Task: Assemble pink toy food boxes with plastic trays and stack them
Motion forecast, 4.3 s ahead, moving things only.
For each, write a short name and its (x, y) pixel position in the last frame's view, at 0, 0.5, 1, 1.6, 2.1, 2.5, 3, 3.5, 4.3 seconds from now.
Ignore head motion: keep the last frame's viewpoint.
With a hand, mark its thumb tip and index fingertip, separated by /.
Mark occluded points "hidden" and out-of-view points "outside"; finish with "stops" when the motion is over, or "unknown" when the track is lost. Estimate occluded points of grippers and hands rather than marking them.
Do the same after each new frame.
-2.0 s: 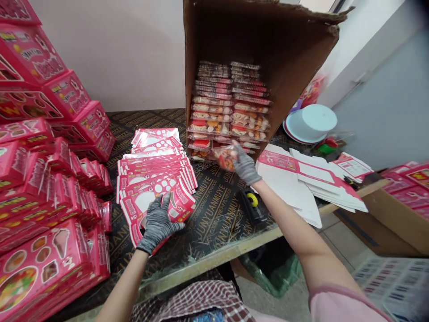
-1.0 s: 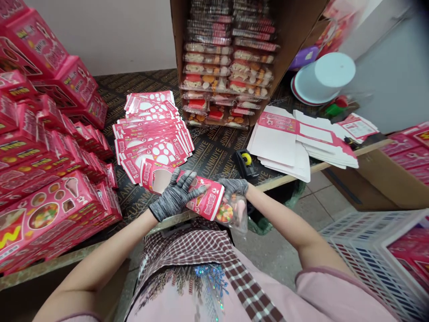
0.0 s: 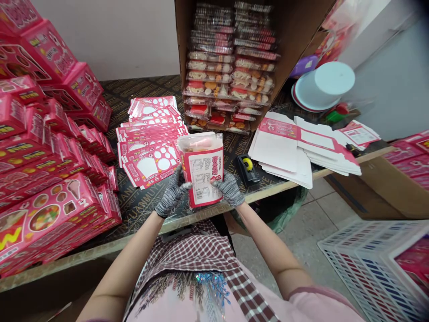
pink toy food box: (202, 174) (205, 182) (202, 189) (199, 191) (204, 191) (209, 181) (212, 180) stops
clear plastic tray of toy food: (201, 144) (204, 167) (203, 180) hidden hidden hidden hidden hidden hidden
left hand: (193, 182)/(190, 165) (199, 198)/(197, 185) (188, 180)/(191, 176) (191, 183)/(187, 177) (197, 188)/(200, 184) (207, 173)/(209, 166) (215, 177)/(213, 173) (213, 178)/(214, 171) (203, 183)/(210, 174)
right hand: (208, 179)/(210, 173) (216, 156)/(213, 159) (225, 168)/(213, 162) (211, 175)/(210, 175) (211, 193)/(208, 180) (249, 184)/(261, 171) (255, 183)/(256, 184) unknown

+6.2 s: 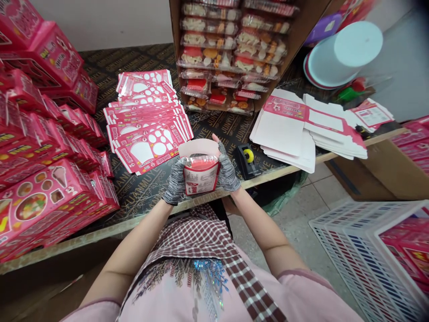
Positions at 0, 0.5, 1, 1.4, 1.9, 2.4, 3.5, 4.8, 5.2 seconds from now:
pink toy food box: (200, 170) (201, 172) (201, 173) (204, 178) (206, 177) (207, 170) (215, 167) (219, 166) (211, 164)
right hand: (218, 150)/(211, 134) (215, 143)/(207, 141) (210, 156)/(208, 148) (220, 163)/(218, 164) (219, 158)/(217, 160) (265, 160)/(264, 154) (264, 174)/(262, 178) (234, 167)/(219, 171) (222, 181)/(226, 177)

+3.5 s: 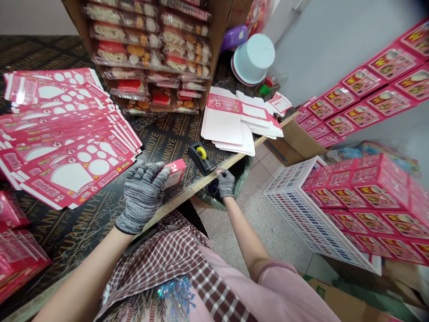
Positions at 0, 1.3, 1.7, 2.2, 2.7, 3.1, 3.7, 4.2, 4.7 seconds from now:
pink toy food box: (172, 174) (174, 172) (166, 173) outside outside stops
pink toy food box: (79, 170) (79, 170) (79, 170) (79, 170) (86, 171) (100, 177) (117, 186) (117, 195) (106, 175)
clear plastic tray of toy food: hidden hidden hidden hidden hidden hidden hidden (185, 102) (164, 149)
left hand: (162, 178)/(172, 169) (169, 178)/(169, 170) (134, 179)/(123, 162) unknown
right hand: (219, 169)/(218, 173) (182, 174)/(169, 181) (179, 188)/(184, 182) (87, 218)/(68, 198) (116, 159)/(126, 138) (132, 157)/(131, 150) (139, 153)/(140, 134) (176, 108)/(171, 99) (184, 128)/(176, 114)

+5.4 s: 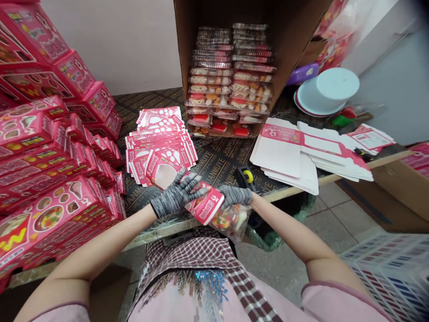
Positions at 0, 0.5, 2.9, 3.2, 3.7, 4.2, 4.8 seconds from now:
pink toy food box: (184, 186) (178, 183) (193, 186) (193, 188) (191, 187) (199, 188) (221, 187)
clear plastic tray of toy food: (228, 217) hidden (192, 179) hidden hidden hidden hidden
left hand: (187, 198)/(205, 189) (190, 201)/(199, 175) (176, 174)/(174, 169) (177, 171)/(178, 174) (180, 176)/(179, 174) (194, 179)/(201, 174) (217, 190)/(223, 183)
right hand: (216, 210)/(211, 205) (214, 186)/(212, 163) unknown

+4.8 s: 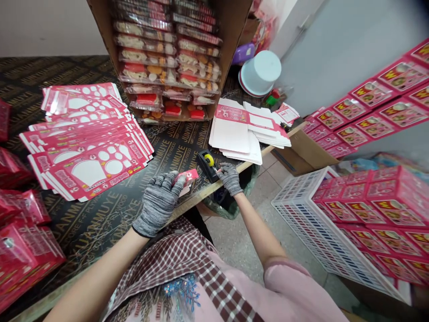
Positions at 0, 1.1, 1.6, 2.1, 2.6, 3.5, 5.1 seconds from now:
pink toy food box: (184, 182) (182, 184) (183, 179) (178, 172) (162, 187) (165, 196) (178, 181)
left hand: (179, 187)/(185, 177) (173, 189)/(179, 180) (176, 178)/(175, 174) (149, 196)/(146, 185) unknown
right hand: (217, 171)/(218, 173) (193, 184)/(179, 188) (176, 199)/(181, 207) (208, 157)/(181, 161) (173, 163)/(163, 159) (170, 177)/(168, 179) (217, 181)/(210, 178)

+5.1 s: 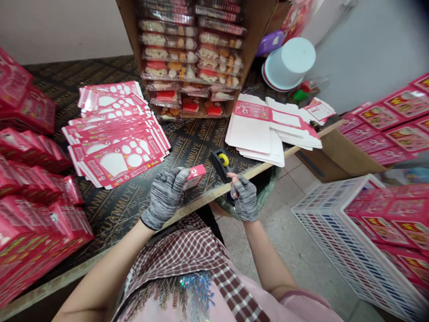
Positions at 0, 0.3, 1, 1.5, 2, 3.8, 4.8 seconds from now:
pink toy food box: (192, 178) (192, 177) (181, 175) (169, 193) outside stops
pink toy food box: (123, 160) (123, 160) (123, 160) (123, 160) (123, 160) (128, 177) (135, 182)
clear plastic tray of toy food: hidden hidden hidden hidden hidden (169, 102) (193, 195)
left hand: (180, 182)/(189, 172) (183, 185)/(188, 175) (169, 175)/(161, 159) (123, 233)/(128, 227) outside (148, 178)/(130, 155) (156, 194)/(155, 167)
right hand: (231, 180)/(224, 177) (199, 183)/(186, 184) (191, 201)/(186, 202) (193, 172)/(180, 165) outside (167, 102)/(166, 97) (194, 197)/(182, 184)

